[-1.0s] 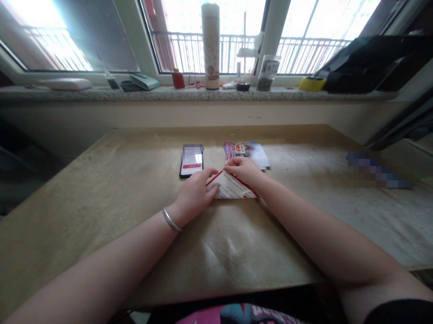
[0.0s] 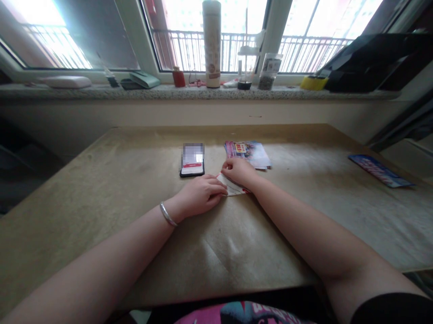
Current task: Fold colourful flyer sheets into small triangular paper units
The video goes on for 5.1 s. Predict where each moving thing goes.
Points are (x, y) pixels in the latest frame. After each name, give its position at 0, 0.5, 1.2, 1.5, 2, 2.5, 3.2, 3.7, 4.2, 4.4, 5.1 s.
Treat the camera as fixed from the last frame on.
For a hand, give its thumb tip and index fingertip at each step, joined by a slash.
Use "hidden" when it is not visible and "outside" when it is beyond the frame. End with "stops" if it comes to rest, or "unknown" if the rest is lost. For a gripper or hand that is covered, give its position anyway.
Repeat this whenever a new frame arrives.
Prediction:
right hand: (223, 170)/(223, 171) (223, 170)/(222, 172) (237, 193)/(232, 192) (237, 196)/(228, 199) (239, 196)/(231, 199) (244, 194)/(240, 199) (260, 192)/(251, 198) (267, 190)/(259, 198) (273, 186)/(267, 195) (260, 187)/(248, 189) (244, 199)/(233, 199)

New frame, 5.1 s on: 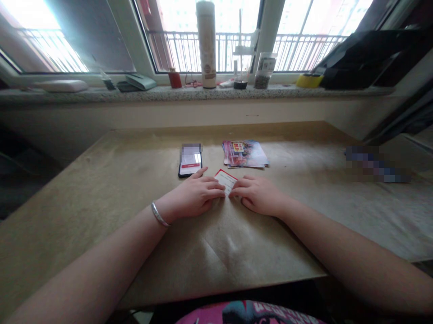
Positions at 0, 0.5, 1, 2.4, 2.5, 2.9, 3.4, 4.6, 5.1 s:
left hand: (215, 199)/(227, 198) (205, 199)/(214, 202) (197, 197)/(201, 204) (182, 197)/(187, 202) (192, 195)/(190, 196) (215, 197)/(215, 192) (217, 190)/(212, 194) (217, 184)/(212, 188) (215, 185)/(210, 188)
right hand: (242, 197)/(231, 198) (243, 197)/(229, 199) (243, 196)/(230, 200) (243, 197)/(231, 199) (240, 196)/(231, 198) (234, 195)/(230, 192) (234, 191)/(233, 193) (248, 182)/(249, 185) (258, 179)/(257, 181)

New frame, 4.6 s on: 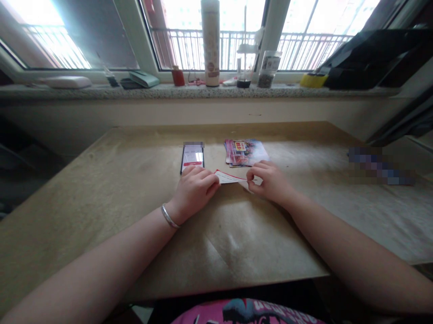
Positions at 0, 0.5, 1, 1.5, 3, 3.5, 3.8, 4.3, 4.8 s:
colourful flyer sheet with red-bordered white back: (227, 178) (225, 178) (226, 180) (227, 179) (239, 177) (222, 190) (224, 191) (229, 193) (228, 190)
left hand: (219, 182)/(214, 186) (217, 183)/(212, 186) (222, 185)/(217, 188) (224, 186)/(221, 188) (203, 178)/(201, 183) (210, 184)/(212, 185) (211, 188)/(220, 183) (214, 196)/(218, 190) (218, 197)/(219, 191)
right hand: (250, 181)/(251, 184) (260, 178)/(259, 180) (235, 188)/(238, 189) (232, 186)/(235, 189) (254, 184)/(254, 186) (240, 193)/(240, 197) (241, 188)/(241, 192) (243, 183)/(241, 183) (236, 197)/(229, 179)

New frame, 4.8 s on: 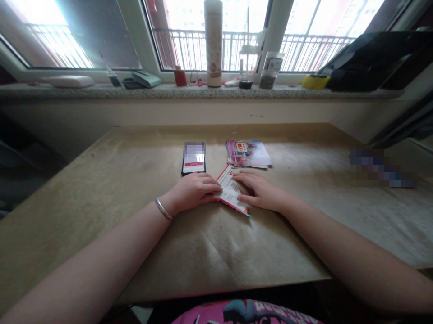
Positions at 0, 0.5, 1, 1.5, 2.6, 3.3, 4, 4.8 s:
colourful flyer sheet with red-bordered white back: (231, 191) (228, 185) (230, 180) (236, 180) (238, 184) (230, 184) (224, 186) (226, 183)
left hand: (220, 198)/(222, 192) (226, 198)/(223, 191) (222, 195)/(216, 193) (220, 192)/(224, 191) (221, 198)/(224, 194) (212, 192)/(211, 193) (203, 191)/(211, 191) (224, 210)/(229, 197)
right hand: (238, 198)/(231, 180) (232, 203)/(233, 197) (241, 192)/(243, 195) (249, 182)/(252, 184) (256, 184)/(263, 190) (249, 190)/(233, 190) (244, 197)/(233, 194) (238, 199)/(226, 196)

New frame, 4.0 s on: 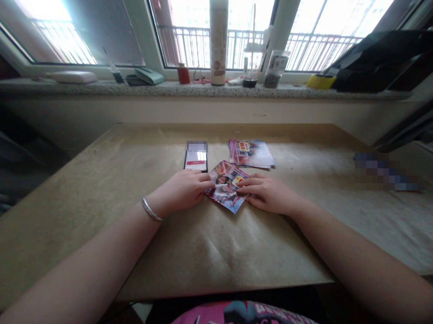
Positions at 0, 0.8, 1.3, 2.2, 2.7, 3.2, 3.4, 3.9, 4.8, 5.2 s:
colourful flyer sheet with red-bordered white back: (227, 185) (229, 182) (229, 178) (229, 178) (228, 179) (227, 180) (227, 180) (227, 180) (228, 180) (228, 176)
left hand: (205, 190)/(214, 190) (227, 210)/(232, 197) (222, 195)/(222, 199) (226, 189)/(219, 196) (220, 188)/(211, 196) (221, 187)/(213, 194) (220, 189)/(213, 192) (221, 192)/(214, 200) (217, 187)/(212, 188) (218, 183)/(218, 183)
right hand: (247, 198)/(236, 194) (241, 199)/(229, 196) (243, 196)/(236, 195) (237, 198)/(233, 200) (242, 193)/(234, 190) (243, 193)/(234, 191) (242, 194)/(234, 191) (243, 193)/(235, 191) (241, 194)/(234, 193) (242, 190)/(234, 186)

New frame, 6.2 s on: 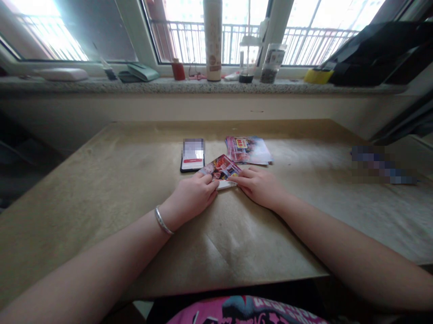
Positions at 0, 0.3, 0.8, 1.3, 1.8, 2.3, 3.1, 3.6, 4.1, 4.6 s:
left hand: (217, 191)/(217, 187) (217, 190)/(219, 186) (218, 190)/(220, 185) (222, 192)/(225, 184) (227, 197)/(229, 183) stops
right hand: (238, 184)/(229, 181) (238, 184)/(229, 183) (238, 185)/(229, 182) (242, 185)/(235, 186) (242, 183)/(236, 184) (252, 180)/(248, 182) (246, 184)/(238, 185) (252, 182)/(245, 184) (251, 183)/(246, 186) (256, 182)/(251, 185)

